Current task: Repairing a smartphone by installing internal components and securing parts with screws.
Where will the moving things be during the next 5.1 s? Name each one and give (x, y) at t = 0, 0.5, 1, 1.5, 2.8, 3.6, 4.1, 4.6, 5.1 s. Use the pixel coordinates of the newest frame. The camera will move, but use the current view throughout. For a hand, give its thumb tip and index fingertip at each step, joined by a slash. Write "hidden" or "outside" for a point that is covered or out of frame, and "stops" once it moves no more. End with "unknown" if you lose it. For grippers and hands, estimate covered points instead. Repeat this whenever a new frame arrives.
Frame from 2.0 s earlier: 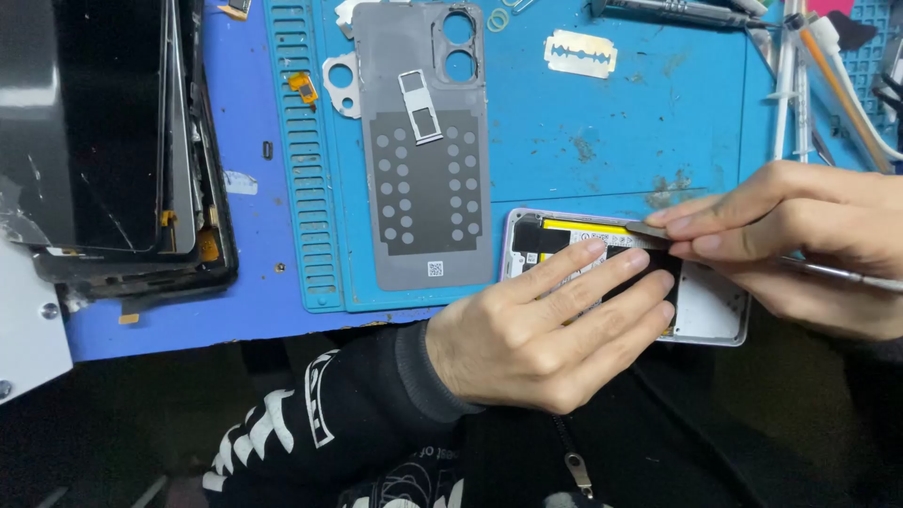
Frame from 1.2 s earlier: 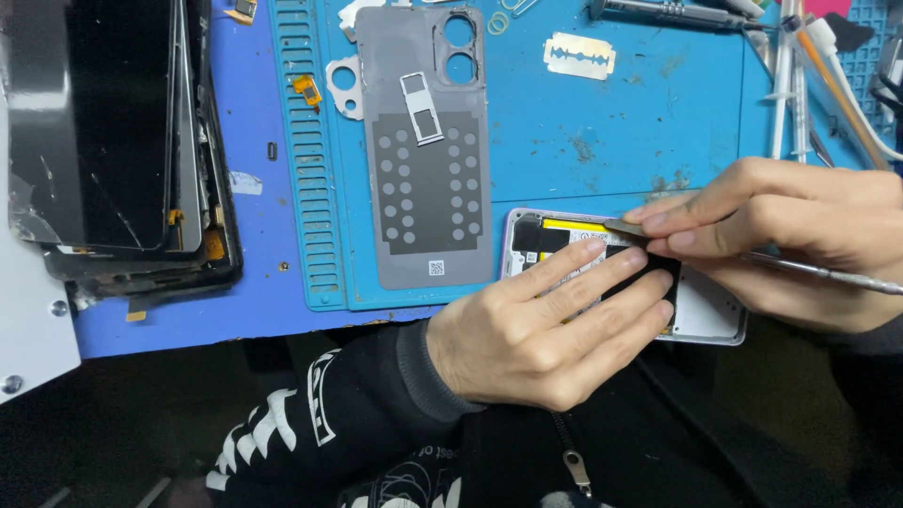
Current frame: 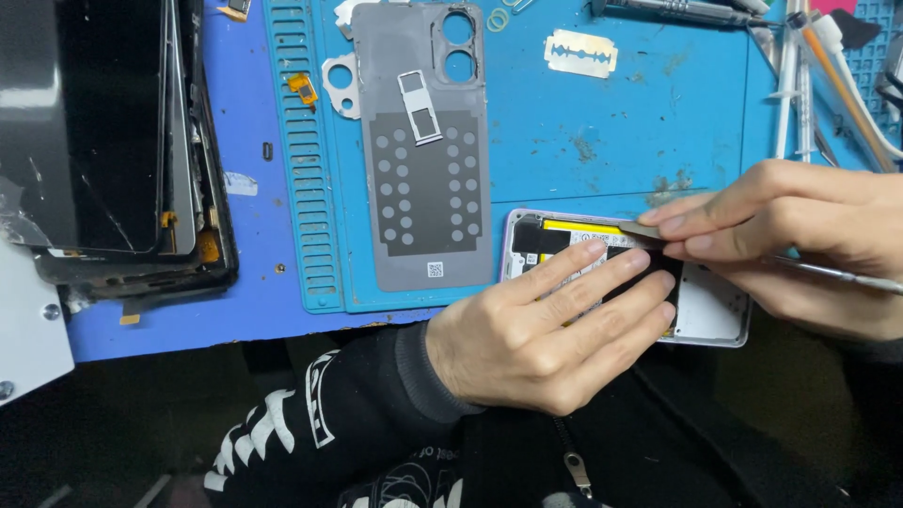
metal scraper knife: (776, 261) (761, 257) (769, 253) (775, 260) (771, 256) (769, 257) (747, 264) (751, 262) (763, 277)
right hand: (708, 265)/(696, 254) (689, 262)/(677, 243) (690, 250)/(689, 240) (703, 259)/(693, 251) (693, 256)/(682, 248) (691, 261)/(690, 252) (672, 272)/(660, 250) (673, 266)/(669, 249) (686, 273)/(680, 259)

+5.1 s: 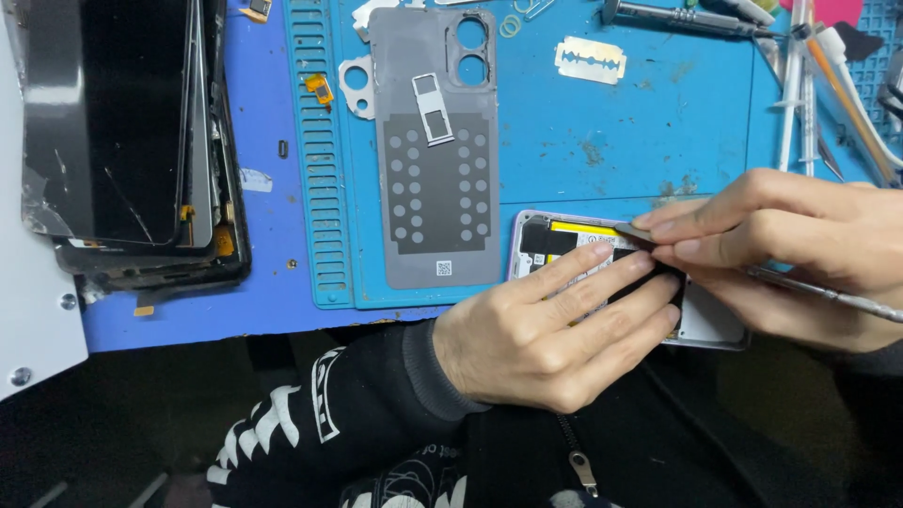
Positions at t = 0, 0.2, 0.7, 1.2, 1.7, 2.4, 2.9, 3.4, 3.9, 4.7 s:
metal scraper knife: (769, 275) (755, 273) (749, 272) (770, 267) (771, 264) (751, 264) (778, 264) (759, 265) (747, 266) (760, 270)
right hand: (691, 271)/(686, 256) (688, 277)/(664, 252) (683, 271)/(661, 244) (693, 266)/(681, 247) (701, 266)/(684, 251) (679, 268)/(663, 247) (698, 263)/(697, 255) (692, 274)/(669, 252) (670, 270)/(661, 249) (683, 266)/(675, 252)

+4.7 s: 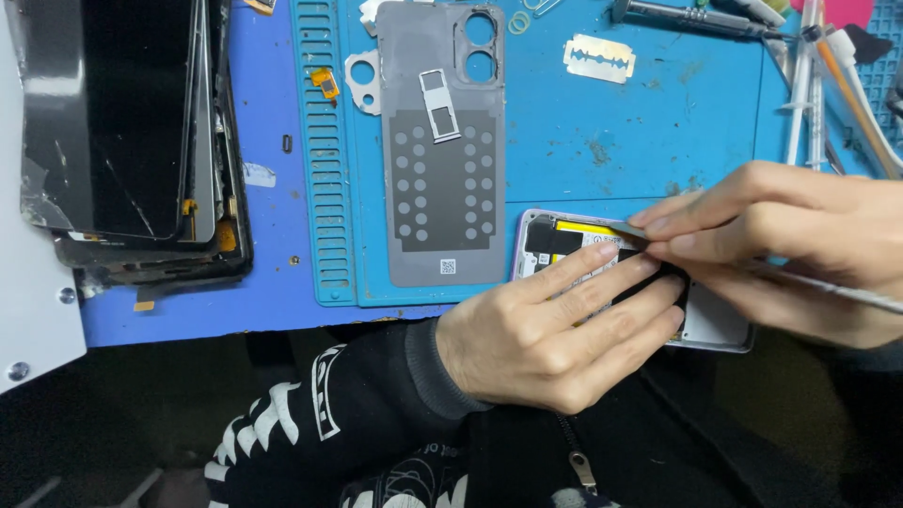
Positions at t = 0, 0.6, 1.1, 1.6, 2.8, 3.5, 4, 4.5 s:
opened lavender smartphone: (635, 279) (639, 277) (637, 277) (635, 273) (633, 275) (641, 280) (632, 276) (699, 312)
metal scraper knife: (765, 268) (719, 220) (685, 184) (646, 208) (591, 253) (624, 219) (789, 216) outside
left hand: (628, 331)/(654, 307) (633, 332)/(667, 305) (625, 331)/(656, 305) (624, 332)/(669, 305) (618, 333)/(659, 310) (633, 334)/(662, 306) (634, 337)/(657, 311) (677, 361)/(719, 332)
right hand: (686, 265)/(679, 250) (859, 184)/(787, 190) (610, 225)/(606, 200) (627, 220)/(626, 190) (657, 231)/(625, 190) (636, 250)/(630, 199) unknown

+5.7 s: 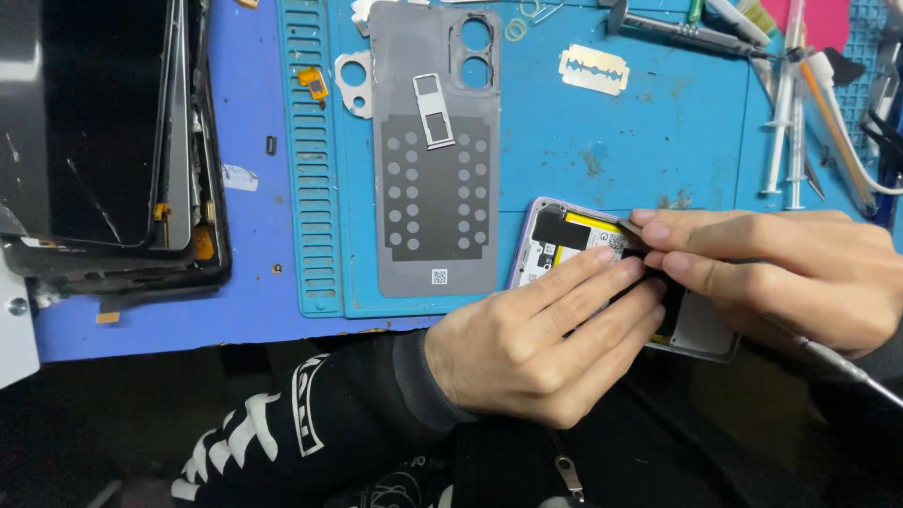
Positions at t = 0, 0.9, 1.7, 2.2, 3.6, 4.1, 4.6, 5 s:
opened lavender smartphone: (631, 278) (610, 274) (613, 272) (615, 274) (616, 274) stops
metal scraper knife: (769, 317) (739, 290) (751, 280) (759, 279) (729, 274) (745, 266) (736, 262) (729, 259)
left hand: (609, 341)/(646, 302) (604, 342)/(626, 293) (604, 343)/(632, 295) stops
right hand: (696, 304)/(667, 257) (679, 279)/(643, 249) (672, 264)/(654, 248) (684, 266)/(665, 250) (660, 250)/(641, 232) (663, 253)/(658, 241) (656, 252)/(646, 233) (650, 244)/(637, 233)

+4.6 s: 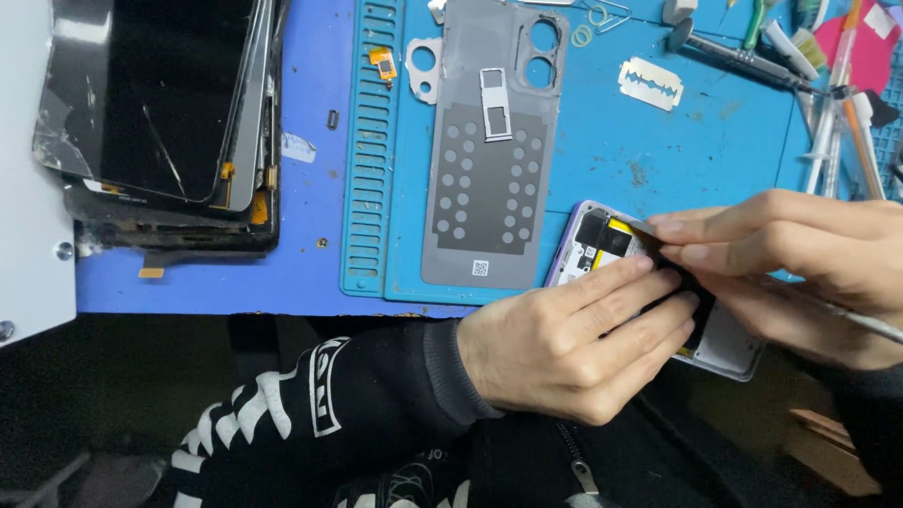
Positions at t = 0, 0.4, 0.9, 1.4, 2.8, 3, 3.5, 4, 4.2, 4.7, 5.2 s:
metal scraper knife: (783, 286) (776, 283) (781, 282) (771, 282) (760, 282) (771, 279) (717, 241) (668, 206) (651, 210) (702, 185) (797, 215)
right hand: (698, 269)/(692, 249) (694, 260)/(684, 248) (696, 266)/(682, 249) (689, 265)/(681, 248) (685, 250)/(674, 243) (683, 252)/(677, 243) (747, 171)/(706, 175) (635, 209)/(640, 187) (648, 199)/(644, 175) (664, 202)/(678, 190) (760, 218)/(753, 221)

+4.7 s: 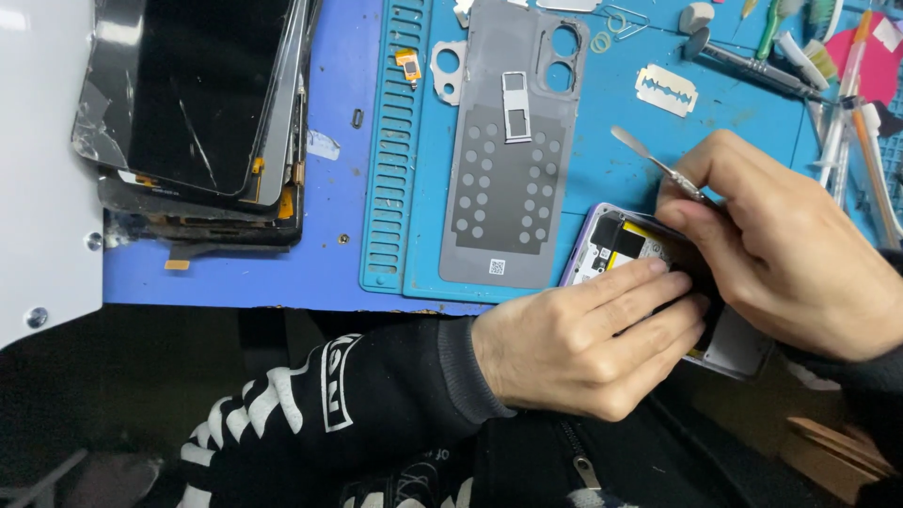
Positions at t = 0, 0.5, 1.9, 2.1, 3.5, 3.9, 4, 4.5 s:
opened lavender smartphone: (672, 292) (674, 292) (672, 295) (672, 296) (699, 299) (703, 301) (705, 301) (713, 302)
metal scraper knife: (705, 202) (797, 233) (678, 217) (730, 173) hidden hidden hidden (888, 277)
left hand: (653, 357)/(683, 317) (656, 351)/(687, 314) (654, 356)/(685, 315) (653, 361)/(685, 322) (678, 352)/(711, 325) (680, 352)/(716, 326) (686, 351)/(714, 325) (698, 338)/(724, 322)
right hand: (670, 218)/(683, 206) (762, 236)/(755, 238) (640, 219)/(643, 192) (685, 191)/(688, 174) unknown

